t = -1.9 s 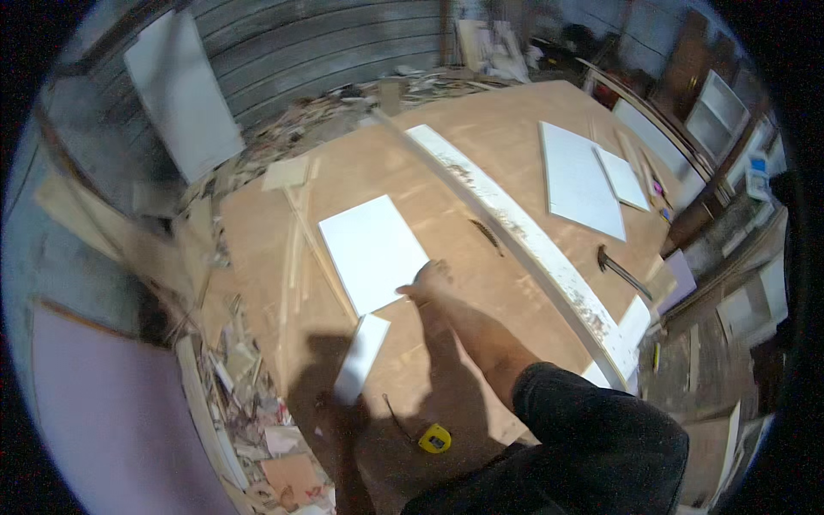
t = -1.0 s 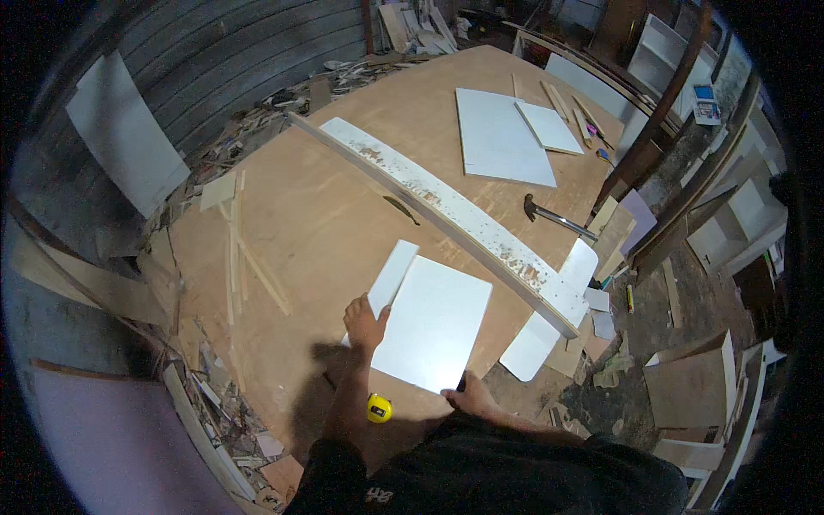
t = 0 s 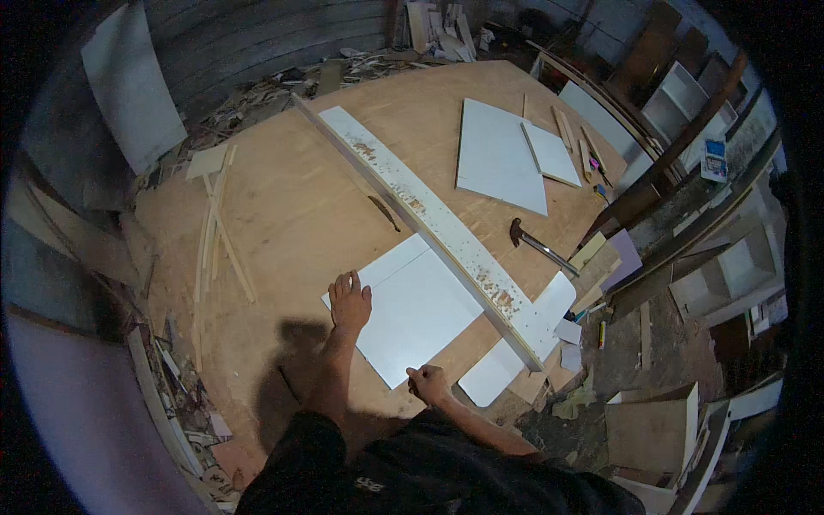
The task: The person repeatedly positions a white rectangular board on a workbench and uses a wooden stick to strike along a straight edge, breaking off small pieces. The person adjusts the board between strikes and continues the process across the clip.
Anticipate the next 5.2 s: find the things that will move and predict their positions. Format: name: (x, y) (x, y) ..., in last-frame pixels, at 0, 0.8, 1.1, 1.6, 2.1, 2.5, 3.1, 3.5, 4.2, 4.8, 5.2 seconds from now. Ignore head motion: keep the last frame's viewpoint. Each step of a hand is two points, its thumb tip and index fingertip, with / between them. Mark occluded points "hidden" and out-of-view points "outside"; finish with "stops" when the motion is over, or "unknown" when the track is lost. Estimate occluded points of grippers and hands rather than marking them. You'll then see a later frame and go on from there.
white rectangular board: (415, 315) (406, 302) (409, 302) (414, 326) (369, 298) (378, 316) (422, 324) (423, 320) (406, 301) (402, 298) (399, 293)
narrow white board strip: (381, 269) (370, 258) (371, 258) (375, 271) (349, 254) (350, 265) (382, 282) (385, 282) (369, 261) (367, 258) (365, 255)
left hand: (367, 288)/(351, 271) (365, 273)/(346, 258) (366, 273)/(347, 257) (369, 289)/(351, 270) (336, 281)/(320, 263) (342, 289)/(325, 274) (374, 301)/(356, 283) (378, 299)/(359, 281) (366, 275)/(347, 259) (365, 271)/(347, 256) (363, 268)/(344, 254)
right hand: (407, 369)/(414, 383) (402, 351)/(409, 367) (404, 351)/(412, 368) (413, 419)/(414, 426) (396, 403)/(399, 391) (405, 391)/(410, 374) (404, 409)/(394, 377) (410, 396)/(395, 370) (404, 375)/(384, 348) (396, 373)/(380, 344) (394, 371)/(379, 340)

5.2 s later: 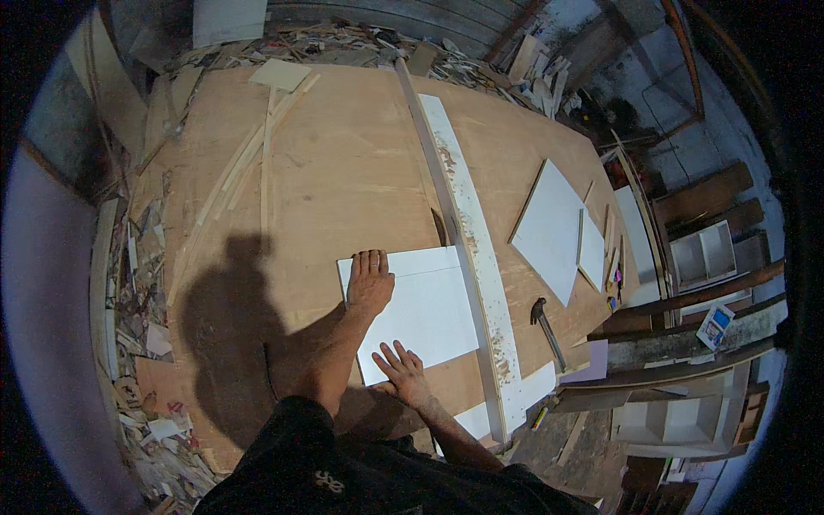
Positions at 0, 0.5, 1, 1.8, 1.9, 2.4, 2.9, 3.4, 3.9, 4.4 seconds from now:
white rectangular board: (416, 318) (415, 315) (415, 309) (415, 304) stops
narrow white board strip: (399, 263) (398, 258) (397, 252) (397, 248) stops
left hand: (391, 275)/(379, 251) (391, 270)/(380, 246) (390, 263)/(379, 239) (391, 257)/(379, 234) stops
right hand: (373, 388)/(374, 353) (378, 381)/(375, 348) (375, 374)/(374, 341) (375, 369)/(375, 336) stops

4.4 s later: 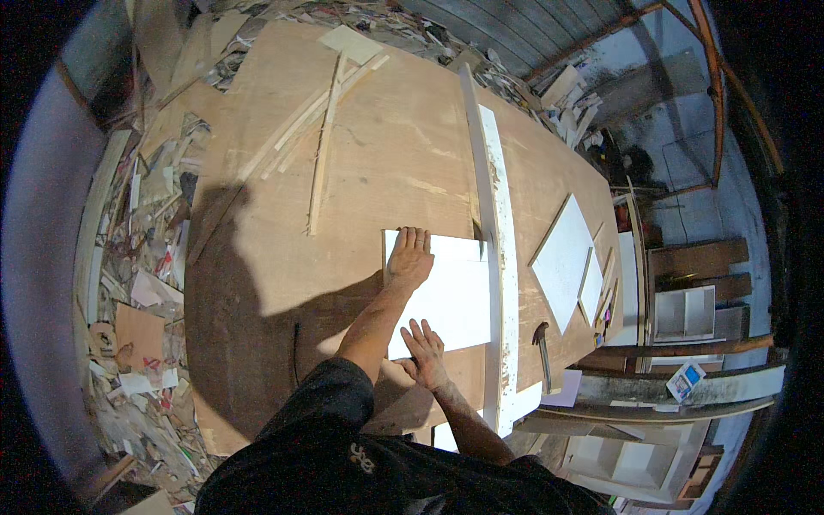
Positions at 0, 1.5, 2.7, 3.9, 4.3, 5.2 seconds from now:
long wooden stick: (323, 140) (323, 140) (636, 430) (533, 327) (533, 318) (536, 307)
right hand: (394, 360)/(402, 328) (335, 204)/(343, 194) (655, 427)/(642, 419) (555, 377)/(555, 352) (562, 367)/(560, 345) (564, 355)/(562, 330)

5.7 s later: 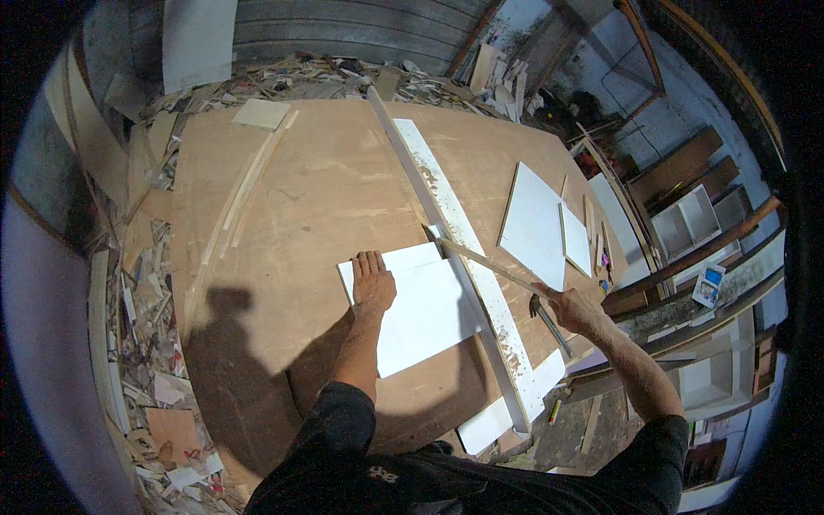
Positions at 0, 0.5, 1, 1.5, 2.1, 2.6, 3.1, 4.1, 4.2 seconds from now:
white rectangular board: (421, 313) (420, 312) (420, 312) (422, 313) (409, 338) (389, 372) (417, 387) (406, 389) (407, 389)
narrow white board strip: (391, 260) (391, 260) (391, 260) (392, 260) (382, 279) (363, 315) (390, 332) (396, 329) (397, 329)
long wooden stick: (502, 272) (503, 270) (499, 257) (515, 239) (460, 363) (338, 305) (235, 301) stops
small white offcut: (435, 232) (433, 230) (429, 221) (397, 155) stops
left hand: (386, 273)/(374, 251) (386, 273)/(374, 251) (386, 272)/(374, 251) (387, 272)/(374, 250) (373, 292)/(364, 269) (348, 330)/(342, 307) (378, 342)/(370, 317) (390, 334)/(373, 311) (391, 334)/(374, 311)
right hand: (549, 305)/(535, 278) (547, 301)/(534, 277) (542, 281)/(528, 263) (548, 289)/(544, 266) (489, 444)/(484, 448) (380, 384)/(380, 361) (348, 405)/(342, 380) (438, 424)/(465, 404) (437, 426)/(464, 404)

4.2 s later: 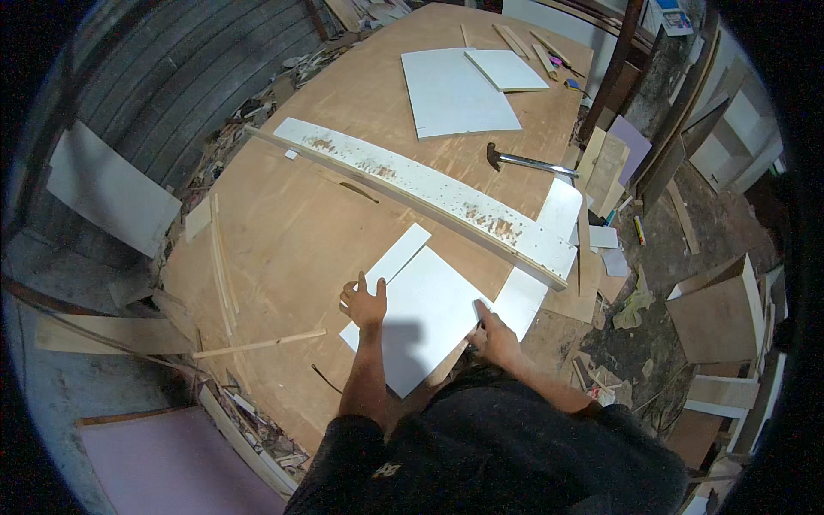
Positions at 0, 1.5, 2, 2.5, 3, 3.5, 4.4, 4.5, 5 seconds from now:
white rectangular board: (424, 318) (432, 280) (423, 274) (412, 269) (409, 264) (407, 264) (403, 262) stops
narrow white board strip: (388, 274) (388, 249) (379, 244) (369, 240) (365, 237) (364, 235) (361, 234) stops
left hand: (383, 282)/(360, 275) (390, 269)/(365, 259) (384, 259)/(359, 251) (377, 252)/(354, 244) (372, 249)/(348, 241) (370, 246)/(347, 238) (368, 244)/(343, 237) stops
right hand: (468, 335)/(482, 299) (453, 340)/(435, 312) (451, 331)/(428, 305) (443, 322)/(419, 299) (439, 321)/(415, 297) (437, 319)/(414, 294) (433, 317)/(409, 291) stops

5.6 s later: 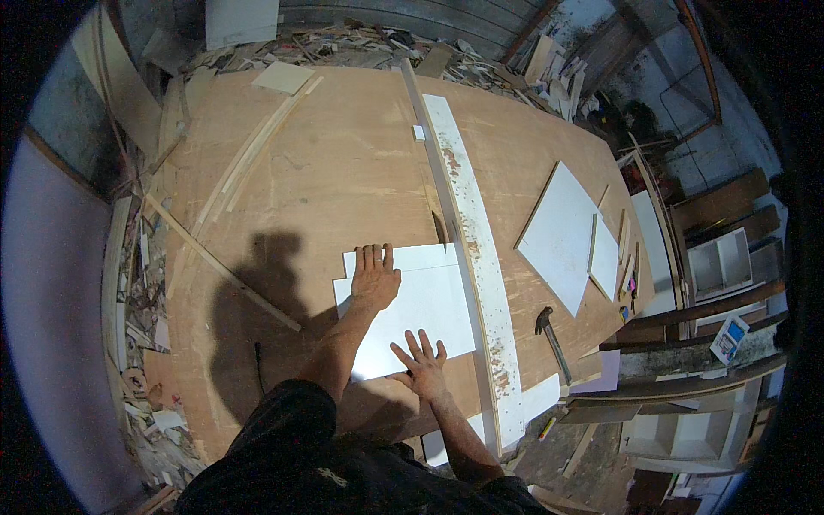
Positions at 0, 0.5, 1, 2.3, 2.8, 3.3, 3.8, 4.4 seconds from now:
long wooden stick: (216, 264) (216, 264) (216, 264) (210, 259) (446, 244) (474, 277) (466, 270) (516, 305)

